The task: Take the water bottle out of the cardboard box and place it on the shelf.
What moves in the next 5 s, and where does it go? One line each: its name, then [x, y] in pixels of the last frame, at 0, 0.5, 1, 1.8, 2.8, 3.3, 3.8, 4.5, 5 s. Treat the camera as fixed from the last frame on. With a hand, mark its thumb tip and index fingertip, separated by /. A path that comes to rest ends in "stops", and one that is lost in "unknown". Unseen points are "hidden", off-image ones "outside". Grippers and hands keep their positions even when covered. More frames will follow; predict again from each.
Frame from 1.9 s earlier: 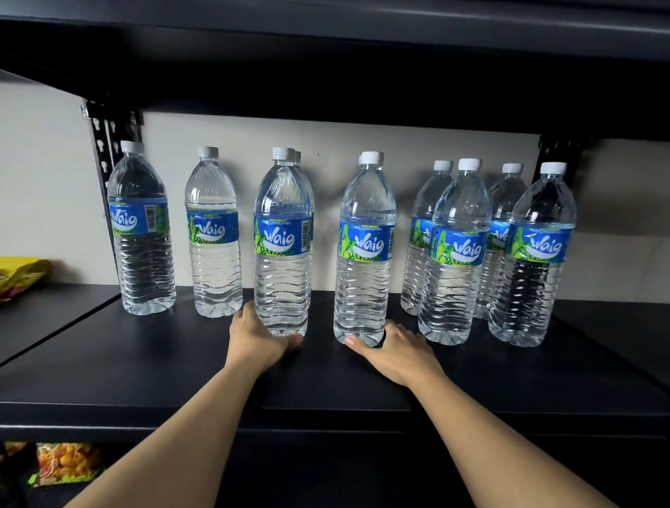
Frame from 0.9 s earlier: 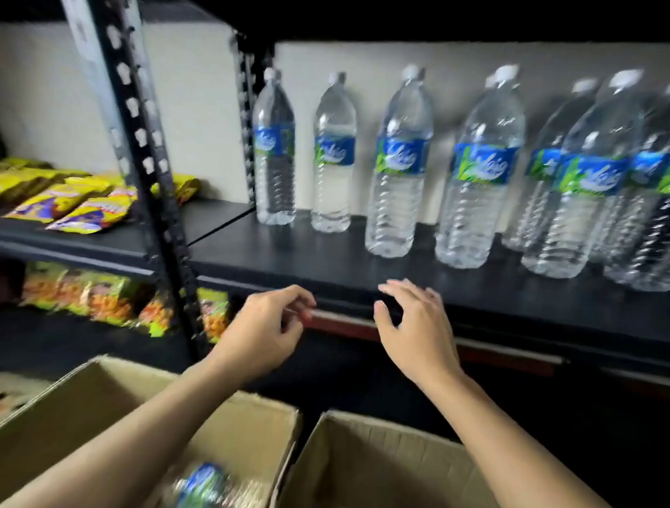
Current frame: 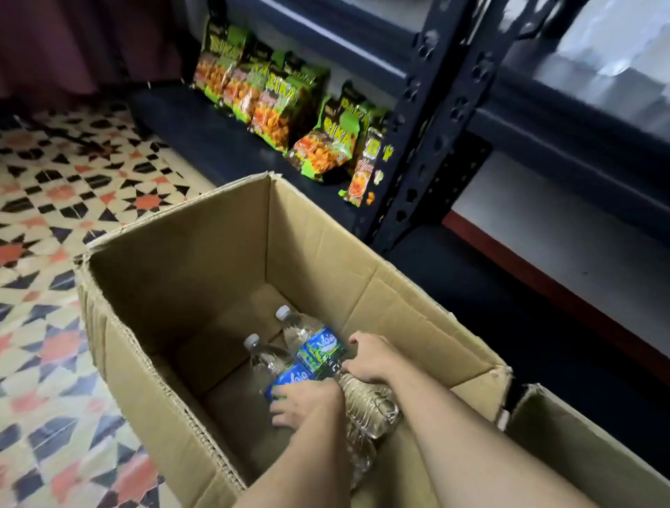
clear water bottle with blue label: [300, 403] [299, 404] [280, 410] [287, 385] hidden hidden outside outside outside
clear water bottle with blue label: [337, 369] [328, 366] [331, 381] [324, 343] hidden hidden outside outside outside
left hand: [322, 388]/[279, 397] [335, 402]/[290, 431] [312, 398]/[253, 430] [305, 352]/[268, 393] unknown
right hand: [342, 364]/[349, 343] [331, 388]/[356, 356] [318, 407]/[354, 360] [318, 364]/[335, 324] unknown

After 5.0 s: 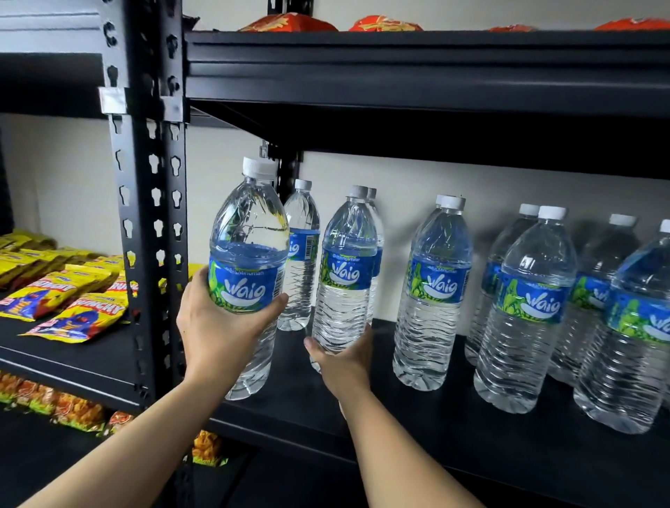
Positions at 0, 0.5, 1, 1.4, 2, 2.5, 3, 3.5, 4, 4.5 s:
clear water bottle with blue label: [247, 281] [255, 284] [254, 285] [253, 287] [271, 274] [273, 268] stops
left hand: [284, 293]/[228, 271] [290, 298]/[233, 275] [290, 299]/[234, 275] [292, 300]/[238, 275] [301, 282]/[259, 262] [291, 317]/[247, 290] [289, 345]/[262, 305] [288, 342]/[260, 310] stops
right hand: [307, 342]/[364, 323] [309, 344]/[355, 325] [308, 344]/[354, 330] [322, 358]/[357, 347] [327, 359]/[358, 350] [325, 358]/[360, 350] [325, 358]/[361, 348] [327, 352]/[362, 341] stops

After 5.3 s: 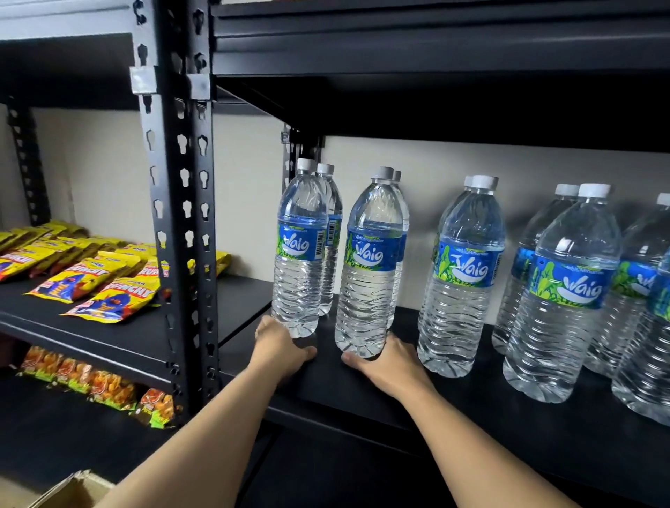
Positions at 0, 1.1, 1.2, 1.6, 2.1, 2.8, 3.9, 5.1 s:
left hand: [316, 349]/[273, 323] outside outside unknown
right hand: [337, 351]/[374, 340] outside unknown

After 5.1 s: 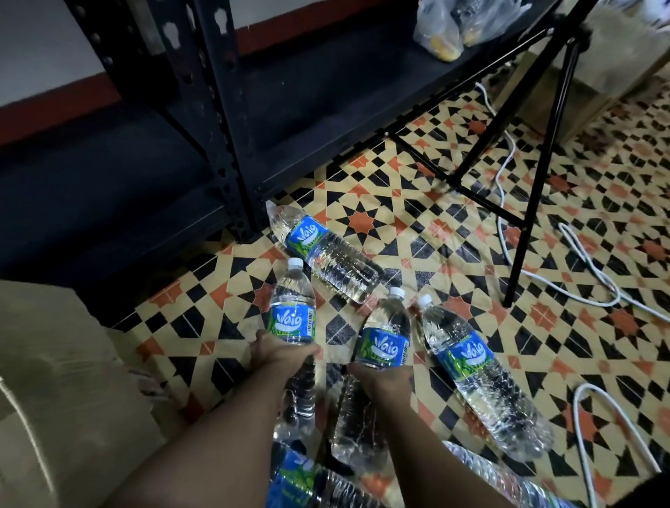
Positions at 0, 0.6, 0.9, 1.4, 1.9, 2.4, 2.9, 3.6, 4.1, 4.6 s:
clear water bottle with blue label: [292, 346] [298, 308] [306, 173] hidden hidden hidden hidden hidden hidden hidden
clear water bottle with blue label: [375, 375] [390, 340] [446, 221] hidden hidden hidden hidden hidden hidden hidden
left hand: [321, 349]/[271, 341] [329, 309]/[279, 291] [353, 196]/[269, 151] unknown
right hand: [340, 364]/[385, 373] [357, 319]/[402, 326] [384, 215]/[461, 195] unknown

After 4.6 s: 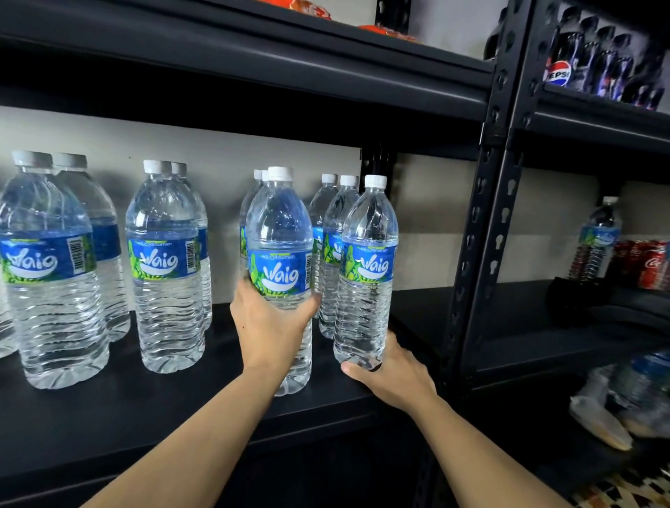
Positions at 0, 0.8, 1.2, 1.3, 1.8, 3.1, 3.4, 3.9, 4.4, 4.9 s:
left hand: [322, 299]/[266, 273] [312, 364]/[276, 326] [309, 363]/[275, 325] [308, 363]/[274, 325] [308, 391]/[261, 363] outside outside outside outside outside
right hand: [344, 362]/[373, 328] [342, 355]/[375, 333] [341, 356]/[373, 331] [341, 356]/[374, 330] [370, 387]/[385, 357] outside outside outside outside outside

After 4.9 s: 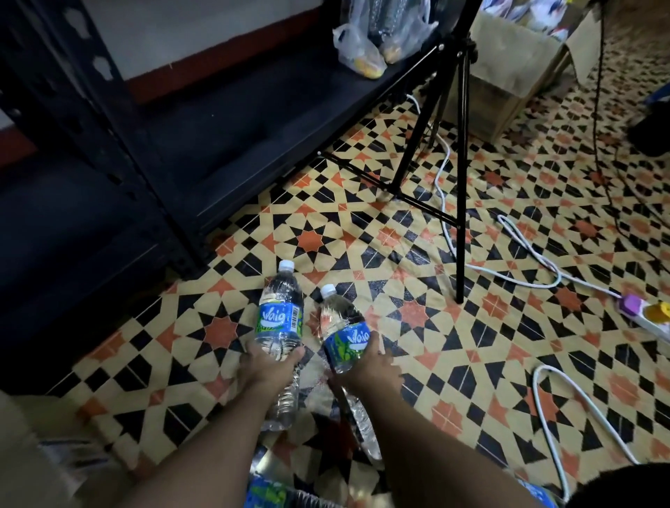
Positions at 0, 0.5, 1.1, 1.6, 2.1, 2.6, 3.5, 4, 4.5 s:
clear water bottle with blue label: [278, 344] [280, 363] [259, 356] [31, 96] hidden hidden hidden hidden hidden
clear water bottle with blue label: [352, 364] [348, 378] [350, 357] [329, 169] hidden hidden hidden hidden hidden
left hand: [309, 348]/[255, 340] [313, 362]/[255, 354] [292, 346]/[266, 363] [202, 130]/[83, 137] unknown
right hand: [330, 373]/[378, 330] [311, 392]/[369, 367] [317, 365]/[362, 350] [224, 200]/[330, 172] unknown

